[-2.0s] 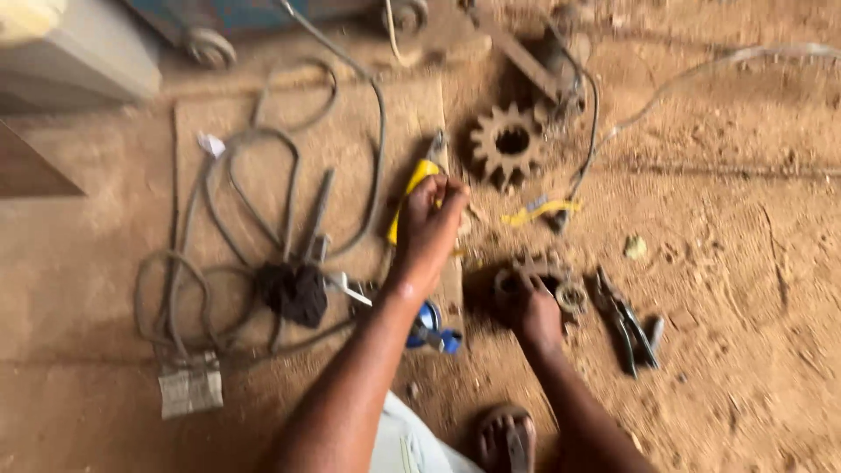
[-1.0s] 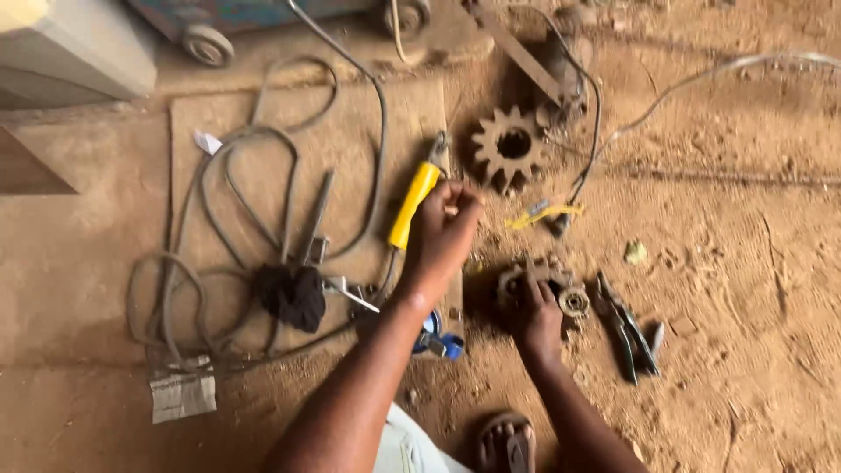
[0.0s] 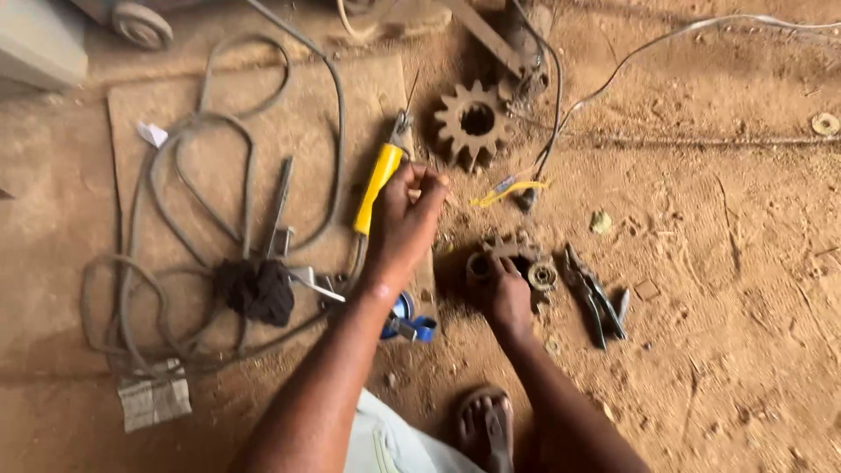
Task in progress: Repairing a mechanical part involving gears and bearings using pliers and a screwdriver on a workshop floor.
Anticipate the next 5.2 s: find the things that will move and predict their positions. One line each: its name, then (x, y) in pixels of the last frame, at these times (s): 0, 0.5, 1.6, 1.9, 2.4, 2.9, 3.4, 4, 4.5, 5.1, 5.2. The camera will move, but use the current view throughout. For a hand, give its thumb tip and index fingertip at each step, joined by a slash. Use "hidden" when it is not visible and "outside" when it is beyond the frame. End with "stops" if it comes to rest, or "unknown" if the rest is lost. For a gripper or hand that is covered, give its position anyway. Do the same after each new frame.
small round metal bearing: (480, 267) (482, 274) (482, 260) (485, 264) (499, 258) (497, 246) hidden hidden (471, 275) (490, 276) (490, 276)
small round metal bearing: (541, 276) (541, 276) (541, 276) (541, 276) (541, 276) (541, 276) (541, 276) (541, 276) (541, 276) (548, 280) (539, 234)
left hand: (446, 188)/(443, 189) (441, 187)/(444, 199) (423, 168)/(430, 184) (421, 163)/(426, 178) (418, 164)/(425, 174) (413, 170)/(421, 183) (413, 169)/(415, 192) (418, 163)/(421, 178) (419, 162)/(423, 181) (372, 154)/(382, 162) (378, 152)/(386, 162)
right hand: (468, 282)/(490, 248) (473, 284)/(489, 259) (467, 283)/(496, 237) (480, 282)/(506, 240) (515, 246)/(489, 244) (485, 240)/(484, 214) (490, 264)/(467, 257) (479, 259)/(477, 242) (464, 285)/(482, 239) (551, 271)/(554, 266) (549, 227)/(553, 244)

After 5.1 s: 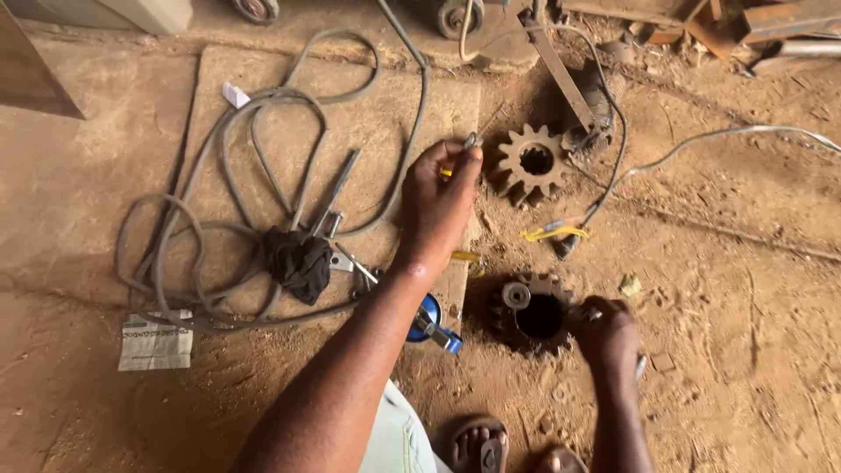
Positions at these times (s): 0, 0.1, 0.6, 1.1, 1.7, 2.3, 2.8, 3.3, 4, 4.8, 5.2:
small round metal bearing: (516, 296) (516, 296) (516, 296) (552, 293) (605, 290) (602, 267) (566, 268) (555, 281) (586, 273) (583, 267) (558, 276)
small round metal bearing: (590, 313) (596, 268) (555, 163) stops
left hand: (475, 151)/(478, 161) (479, 150)/(480, 161) (492, 156)/(491, 164) (631, 188)/(613, 207) (648, 170)/(610, 187) (615, 155)/(602, 169) (605, 147)/(592, 160) (590, 156)/(583, 159) (580, 159)/(574, 163) (587, 167)/(579, 173) (590, 163)/(585, 168)
right hand: (577, 307)/(580, 302) (586, 264)/(586, 281) (561, 188)/(572, 161) (517, 305)/(528, 283) (585, 292)/(606, 272) (591, 268)/(609, 247) (563, 271)/(573, 254) (560, 291)/(556, 269) (584, 271)/(586, 252) (564, 270)/(573, 256) (560, 285)/(557, 266)

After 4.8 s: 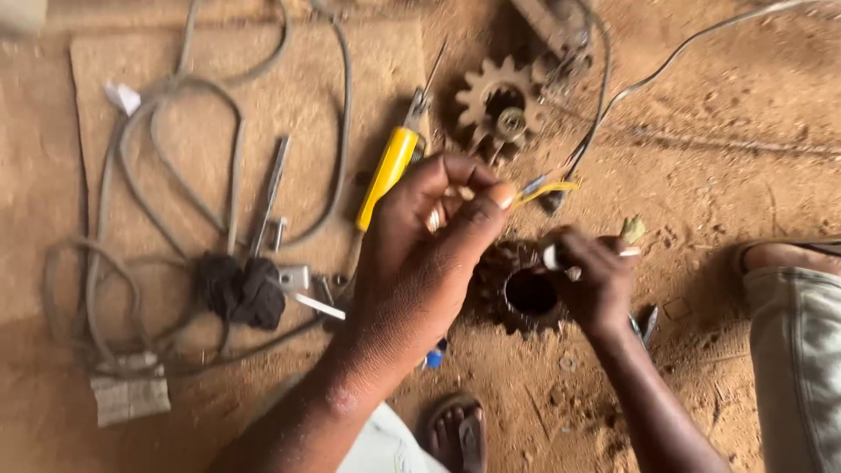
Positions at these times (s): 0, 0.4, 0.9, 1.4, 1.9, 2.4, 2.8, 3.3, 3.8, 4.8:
small round metal bearing: (556, 256) (533, 261) (557, 260) (540, 273) (524, 263) (521, 271) (521, 263) (534, 264) (536, 248) hidden
dark green-handled pliers: (636, 328) (636, 328) (636, 328) (636, 328) (636, 328) (636, 328) (636, 328) hidden hidden (603, 265)
short gray metal punch: (649, 322) (649, 322) (649, 322) (649, 322) (645, 314) (694, 314) (696, 282) (592, 300) (586, 238) (512, 244)
left hand: (503, 195)/(499, 197) (503, 193)/(502, 194) (559, 269)/(544, 237) (539, 298)/(537, 271) (539, 272)/(517, 274) (527, 260)/(523, 251) (516, 235)/(538, 246) (525, 232)/(552, 249) (536, 239)/(541, 238) (520, 259)/(521, 242)
right hand: (535, 260)/(542, 245) (537, 269)/(530, 251) (540, 275)/(570, 230) (529, 304)/(550, 255) (637, 322)/(641, 332) (681, 320)/(672, 318) (704, 295)/(709, 275) (598, 316)/(597, 288) (573, 246)/(581, 241) (614, 276)/(610, 286)

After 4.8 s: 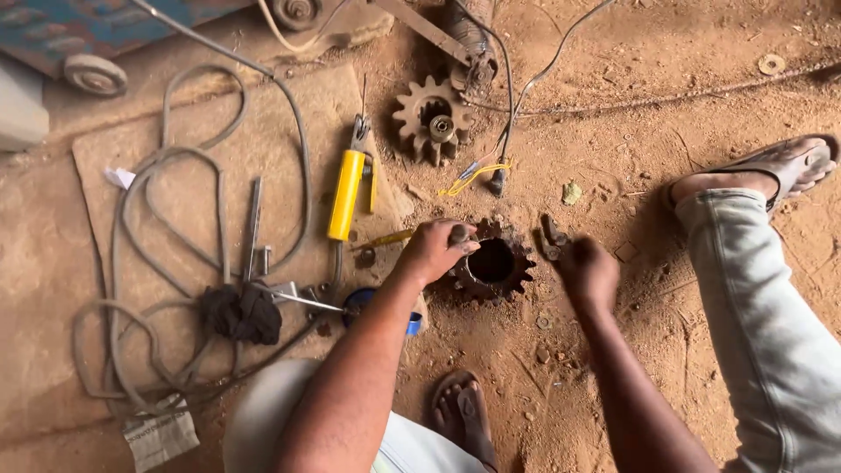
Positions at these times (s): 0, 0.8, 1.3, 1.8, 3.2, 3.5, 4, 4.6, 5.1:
small round metal bearing: hidden hidden hidden hidden hidden (517, 256) (540, 260) (571, 265) (574, 272)
dark green-handled pliers: (553, 239) (590, 226) (480, 264) (488, 254) (566, 275) (581, 363) stops
short gray metal punch: (459, 236) (465, 240) (465, 248) hidden (463, 223) (487, 233) (511, 244) (550, 261) (556, 273)
left hand: (470, 248)/(469, 234) (478, 251)/(472, 233) (473, 257)/(470, 243) (482, 243)/(481, 226) (485, 236)/(472, 222) (505, 223)/(502, 227) (538, 401)/(531, 386) (557, 230)/(543, 234) (550, 293)/(541, 289)
right hand: (562, 245)/(563, 255) (593, 249)/(586, 241) (517, 277)/(512, 263) (528, 267)/(530, 263) (586, 289)/(592, 281) (538, 278)/(551, 242) (565, 322)/(558, 295) (605, 243)/(560, 251) (612, 250)/(570, 251)

